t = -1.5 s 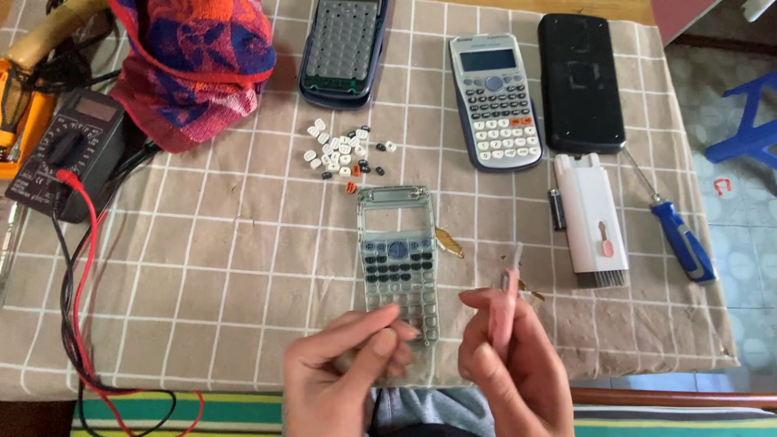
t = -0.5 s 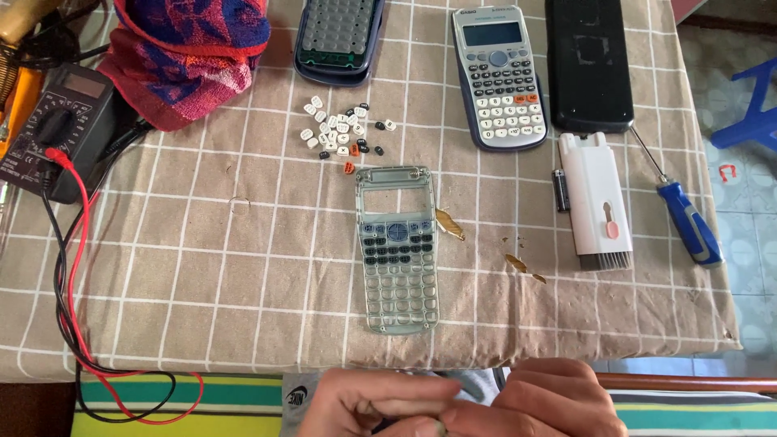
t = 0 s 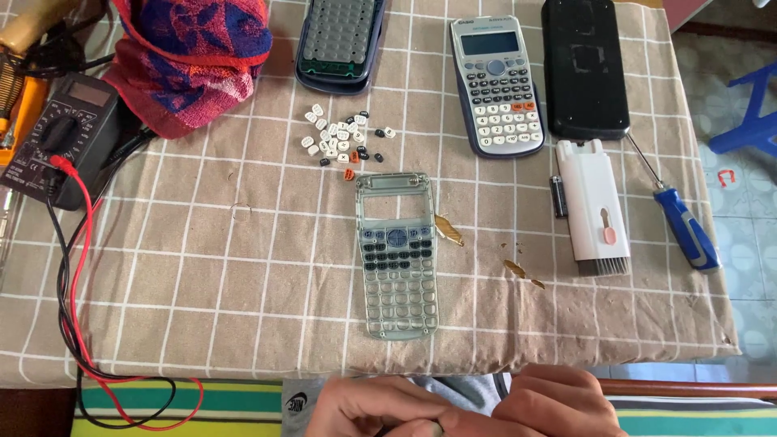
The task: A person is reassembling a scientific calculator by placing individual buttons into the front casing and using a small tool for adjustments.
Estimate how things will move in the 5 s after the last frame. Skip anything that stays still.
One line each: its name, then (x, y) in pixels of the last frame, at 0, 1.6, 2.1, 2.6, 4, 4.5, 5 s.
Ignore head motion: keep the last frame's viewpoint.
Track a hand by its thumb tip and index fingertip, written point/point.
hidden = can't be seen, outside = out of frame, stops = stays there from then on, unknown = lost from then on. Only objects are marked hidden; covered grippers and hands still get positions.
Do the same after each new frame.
pink cleaning pen with white tip: hidden hidden hidden (420, 401) hidden hidden (470, 348)
small black calculator button: hidden (409, 410) (402, 396) (388, 392) hidden hidden (434, 300)
left hand: (441, 426)/(456, 400) (415, 411)/(403, 388) (410, 406)/(401, 382) (388, 400)/(387, 378) outside (434, 408)/outside (331, 345)/(349, 349)

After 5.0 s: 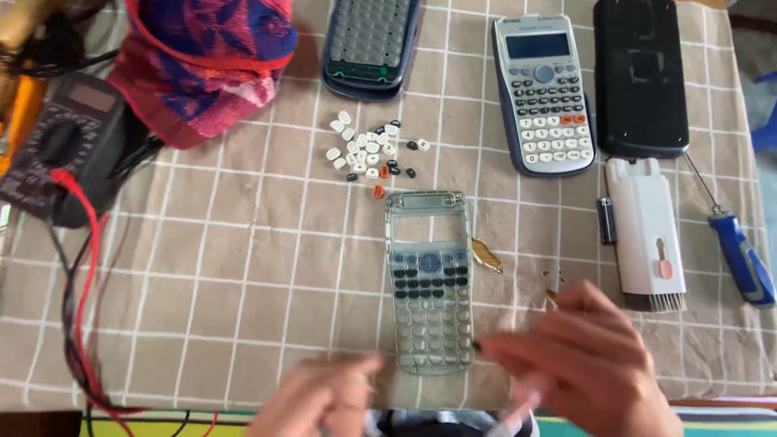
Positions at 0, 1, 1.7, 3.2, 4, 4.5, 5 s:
pink cleaning pen with white tip: (520, 407) (478, 344) stops
small black calculator button: (476, 346) (450, 293) stops
left hand: (366, 401)/(381, 398) (352, 331)/(367, 322) (350, 333)/(366, 322) (431, 369)/(392, 308) (433, 360)/(394, 308) stops
right hand: (487, 362)/(491, 351) (458, 308)/(455, 280) (458, 311)/(452, 279) (465, 304)/(454, 279) stops

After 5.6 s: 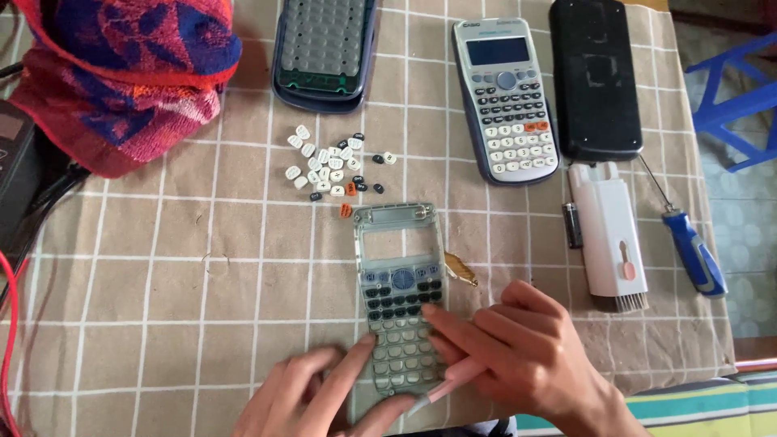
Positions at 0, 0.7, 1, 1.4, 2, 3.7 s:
pink cleaning pen with white tip: (452, 380) (460, 383) (530, 371) (553, 365) (568, 349) outside
left hand: (412, 388)/(369, 340) (411, 381)/(367, 345) (381, 395)/(346, 339) (316, 212)/(304, 199) (333, 273)/(330, 265) outside
right hand: (434, 340)/(433, 311) (439, 348)/(432, 308) (486, 342)/(502, 289) (512, 344)/(519, 294) (533, 350)/(545, 299) outside

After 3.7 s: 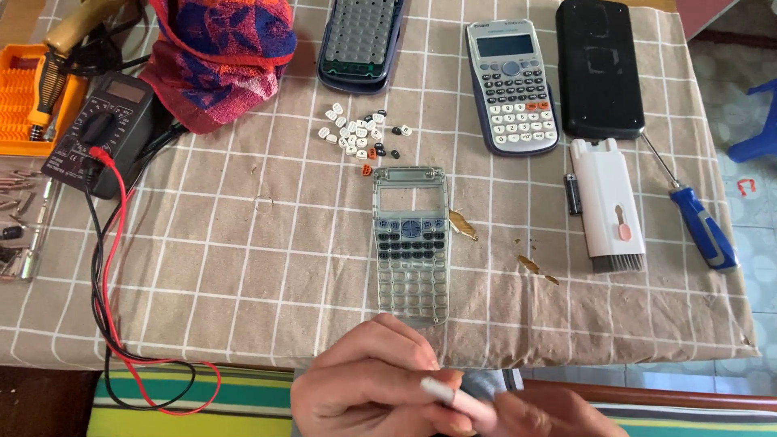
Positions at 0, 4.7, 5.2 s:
pink cleaning pen with white tip: (471, 407) hidden (470, 249)

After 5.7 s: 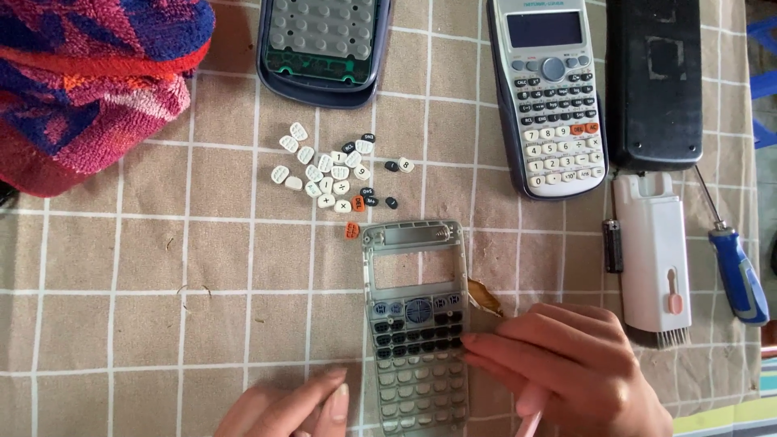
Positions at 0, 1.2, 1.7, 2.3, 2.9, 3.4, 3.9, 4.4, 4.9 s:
pink cleaning pen with white tip: (529, 410) outside outside outside outside outside outside outside (617, 317)
small black calculator button: (371, 202) (371, 202) (371, 202) (371, 202) (371, 202) (371, 202) (358, 281) (341, 380) outside
left hand: (338, 396)/(342, 375) (361, 413)/(361, 401) (368, 429)/(368, 423) outside/(439, 400) outside/(427, 390) outside/(396, 421) (356, 206)/(360, 227) (448, 219)/(444, 221) outside
right hand: (466, 359)/(475, 337) (490, 416)/(496, 392) outside/(506, 408) outside/(492, 399) outside/(474, 386) outside/(492, 373) outside/(526, 357) (538, 422)/(605, 340) (593, 341)/(624, 320)

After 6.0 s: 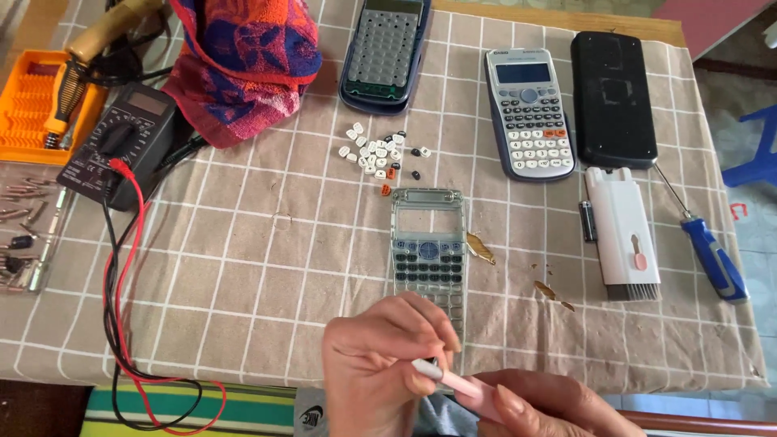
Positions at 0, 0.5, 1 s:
pink cleaning pen with white tip: (467, 390) (460, 339) (568, 363)
small black calculator button: (431, 362) (437, 331) (382, 371)
left hand: (431, 379)/(436, 351) (432, 344)/(441, 321) (383, 381)/(387, 362)
right hand: (491, 419)/(479, 401) (470, 424)/(483, 354) (584, 328)/(547, 347)

